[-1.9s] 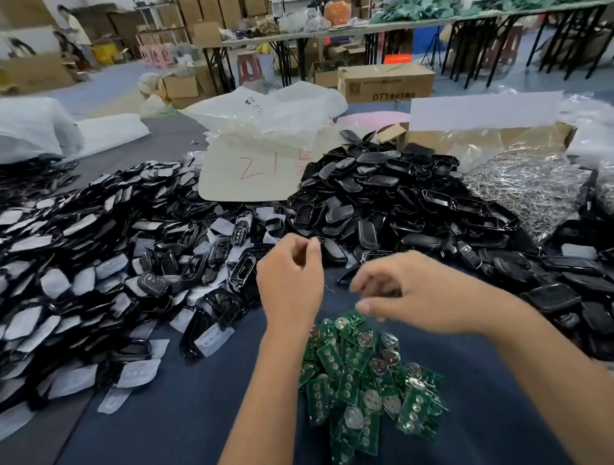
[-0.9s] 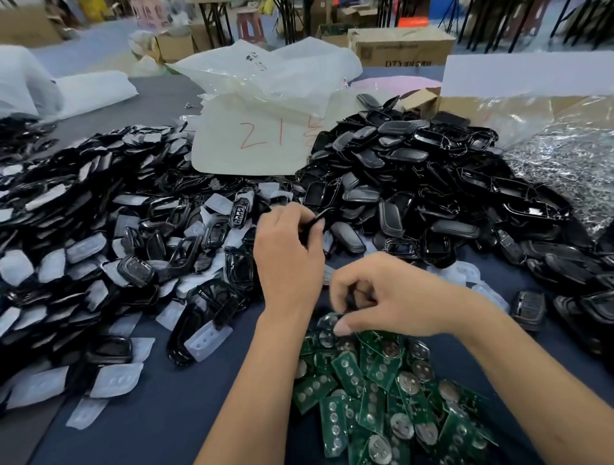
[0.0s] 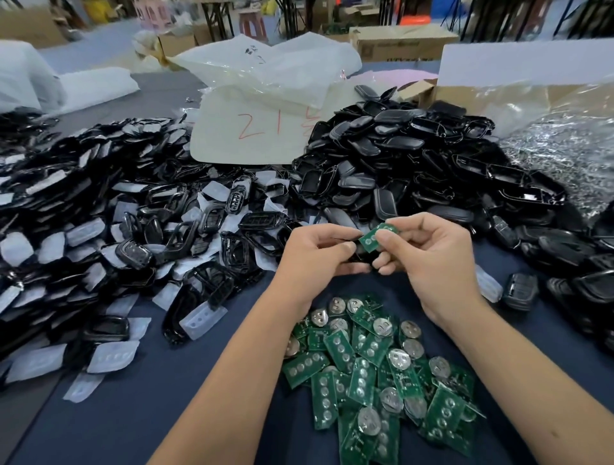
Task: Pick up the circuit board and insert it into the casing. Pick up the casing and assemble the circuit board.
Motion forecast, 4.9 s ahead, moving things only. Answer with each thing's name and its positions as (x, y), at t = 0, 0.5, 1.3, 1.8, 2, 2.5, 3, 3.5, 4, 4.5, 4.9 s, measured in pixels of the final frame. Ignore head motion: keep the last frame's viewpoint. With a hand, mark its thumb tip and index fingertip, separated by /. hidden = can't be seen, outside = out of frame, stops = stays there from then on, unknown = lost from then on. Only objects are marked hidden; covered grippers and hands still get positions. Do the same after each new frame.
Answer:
black key fob back casing: (363, 249) (361, 251) (364, 245) (364, 243) (365, 241) (357, 241) (355, 264) (355, 267) stops
green circuit board: (377, 237) (370, 242) (369, 245) (367, 245) (367, 242) (360, 246) (355, 264) (355, 267) stops
handful of key fob covers: hidden hidden hidden hidden hidden hidden hidden (80, 184) (64, 191) (107, 174) (191, 183)
left hand: (349, 248)/(360, 240) (346, 245)/(361, 241) (355, 247)/(359, 238) (357, 251)/(357, 241) (355, 248)/(361, 240) (352, 241)/(337, 236) (338, 228)/(327, 244) (112, 190)/(85, 189) (117, 196)/(69, 176) (134, 192)/(116, 172) (199, 203)/(198, 178)
right hand: (378, 234)/(386, 227) (370, 239)/(380, 236) (366, 238)/(380, 242) (365, 240)/(386, 239) (366, 238)/(386, 233) (363, 247)/(360, 241) (367, 265)/(358, 255) (244, 232)/(241, 231) (135, 245)/(135, 249) (169, 235)/(162, 240) (216, 191)/(208, 198)

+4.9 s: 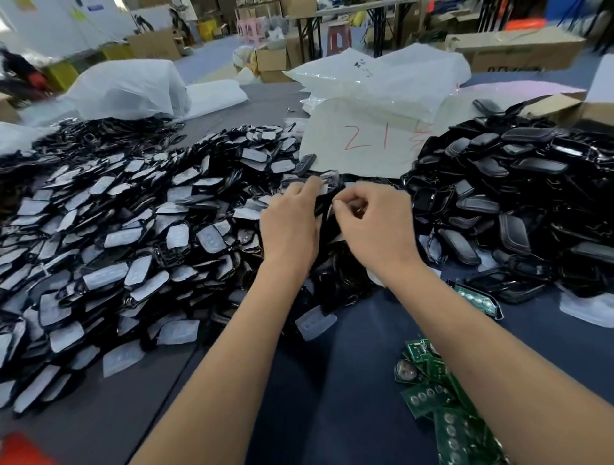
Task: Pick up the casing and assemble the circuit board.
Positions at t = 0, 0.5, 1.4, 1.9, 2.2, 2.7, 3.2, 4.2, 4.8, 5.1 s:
black key fob cover with button pad: hidden hidden hidden (540, 238) (538, 273) (524, 269) (517, 272) (515, 282) (510, 266) (518, 258)
handful of key fob covers: (309, 190) (337, 207) (328, 203) (343, 203) stops
left hand: (313, 210)/(315, 187) (350, 243)/(346, 180) (347, 225)/(346, 188) (507, 239)/(516, 245) (511, 274)/(524, 266) (494, 235)/(499, 259) (493, 272)/(500, 265) (499, 281)/(507, 276) (476, 238)/(492, 258) (509, 266)/(511, 259)
right hand: (339, 201)/(331, 207) (362, 205)/(353, 196) (355, 224)/(351, 220) (554, 235)/(539, 233) (546, 263)/(528, 259) (533, 271)/(535, 261) (545, 258)/(531, 248) (525, 269)/(521, 260) (510, 275)/(509, 270) (528, 265)/(514, 267)

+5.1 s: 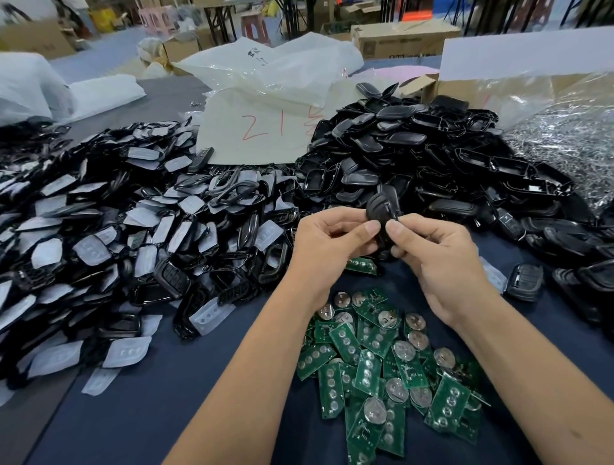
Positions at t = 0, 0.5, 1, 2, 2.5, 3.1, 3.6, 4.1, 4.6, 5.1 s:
black key fob back casing: (362, 266) (362, 266) (362, 266) (360, 255) (353, 231) (358, 228) (365, 224) (385, 227) (389, 231) (387, 243)
green circuit board: (361, 266) (361, 266) (361, 266) (364, 256) (353, 233) (358, 229) (364, 225) hidden hidden hidden
black key fob cover with button pad: (381, 221) (386, 222) (390, 220) (397, 226) (398, 222) (389, 231) (387, 232) (391, 222) (393, 226) (387, 239)
left hand: (375, 229)/(376, 222) (376, 226)/(381, 231) (377, 220)/(378, 232) (368, 261)/(352, 253) (348, 215)/(349, 221) (361, 232)/(351, 218) (363, 230)/(365, 228) (380, 233)/(385, 234) (390, 250)/(388, 237) (376, 260)/(376, 245)
right hand: (389, 225)/(378, 229) (400, 229)/(396, 207) (403, 228)/(397, 204) (415, 216)/(387, 211) (414, 216)/(391, 206) (404, 224)/(386, 215) (397, 227)/(385, 219) (398, 227)/(393, 216) (389, 221)/(396, 232) (385, 249)/(385, 231)

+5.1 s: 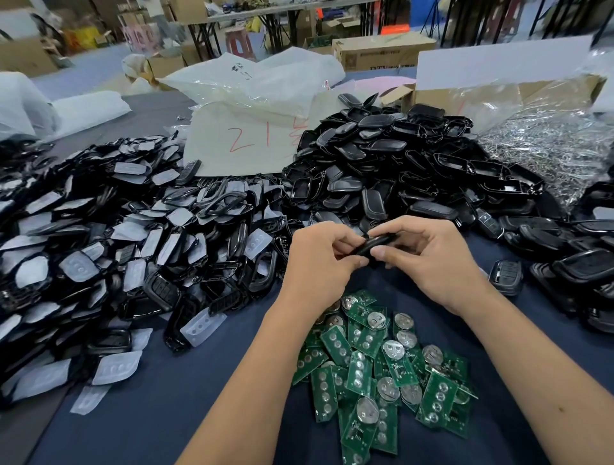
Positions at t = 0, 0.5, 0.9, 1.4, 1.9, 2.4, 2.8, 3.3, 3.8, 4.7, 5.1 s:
black key fob back casing: (372, 246) (368, 255) (366, 249) (371, 243) (361, 235) (365, 239) (365, 228) (366, 233) (367, 240) stops
black key fob cover with button pad: (373, 243) (368, 252) (367, 247) (372, 239) (361, 231) (365, 235) (365, 224) (366, 229) (367, 237) stops
left hand: (363, 264)/(363, 248) (363, 265)/(363, 249) (364, 265)/(356, 232) (365, 257)/(367, 218) (374, 252)/(361, 227) (377, 253)/(364, 238) (355, 236)/(344, 224) (358, 241)/(344, 233) (360, 251)/(346, 243) (346, 234)/(348, 236) (337, 226)/(346, 230)
right hand: (372, 252)/(370, 235) (368, 262)/(370, 250) (369, 255)/(365, 245) (366, 250)/(366, 233) (387, 211)/(378, 241) (382, 222)/(386, 250) (380, 227)/(377, 228) (383, 223)/(377, 229) (384, 226)/(377, 233) (382, 226)/(373, 223) (363, 250)/(363, 221)

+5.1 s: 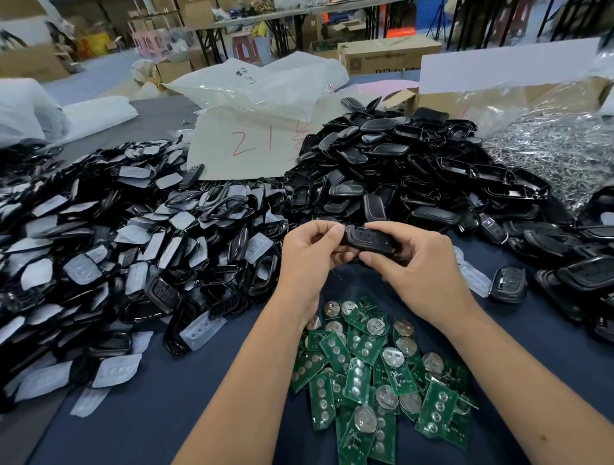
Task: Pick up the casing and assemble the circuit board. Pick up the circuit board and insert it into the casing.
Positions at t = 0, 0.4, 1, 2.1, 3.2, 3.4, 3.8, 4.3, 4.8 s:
black key fob back casing: (370, 243) (372, 241) (370, 238) (589, 236) hidden hidden hidden hidden hidden
black key fob cover with button pad: (370, 239) (372, 237) (370, 234) (589, 231) hidden hidden hidden hidden hidden
black key fob back casing: hidden hidden hidden hidden (317, 221) (322, 236) (333, 244) (340, 244) (345, 250)
green circuit board: hidden hidden hidden hidden hidden (357, 251) (365, 231) (363, 238) (358, 240)
left hand: (338, 231)/(347, 235) (345, 232)/(343, 228) (347, 237)/(346, 233) (557, 241)/(563, 227) (313, 220)/(316, 220) (314, 244)/(318, 219) (330, 246)/(336, 226) (338, 244)/(321, 250) (331, 244)/(343, 242)
right hand: (363, 255)/(364, 226) (363, 253)/(361, 227) (365, 254)/(370, 220) (587, 239)/(590, 204) (350, 304)/(352, 296) (359, 245)/(355, 255) (367, 231)/(375, 227) (375, 226)/(374, 230) (359, 236)/(369, 231)

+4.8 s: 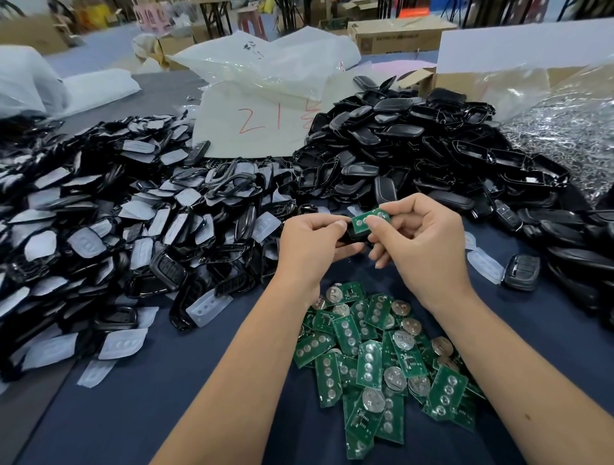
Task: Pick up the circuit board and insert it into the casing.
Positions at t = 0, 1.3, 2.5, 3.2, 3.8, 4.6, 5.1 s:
black key fob back casing: (355, 232) (362, 232) (367, 228) (366, 224) (174, 183) (145, 195) (381, 268)
green circuit board: (369, 221) (365, 234) (367, 230) (366, 224) (179, 184) (150, 195) (381, 268)
black key fob cover with button pad: hidden hidden hidden hidden hidden (212, 218) (402, 215)
left hand: (341, 226)/(354, 224) (352, 233)/(356, 225) (360, 236)/(359, 227) (357, 227)/(352, 217) (157, 180)/(150, 161) (128, 197)/(121, 182) (373, 236)/(380, 226)
right hand: (371, 218)/(381, 213) (368, 227)/(380, 232) (367, 227)/(390, 221) (377, 222)/(377, 223) (224, 222)/(230, 217) (224, 215)/(211, 215) (407, 206)/(394, 197)

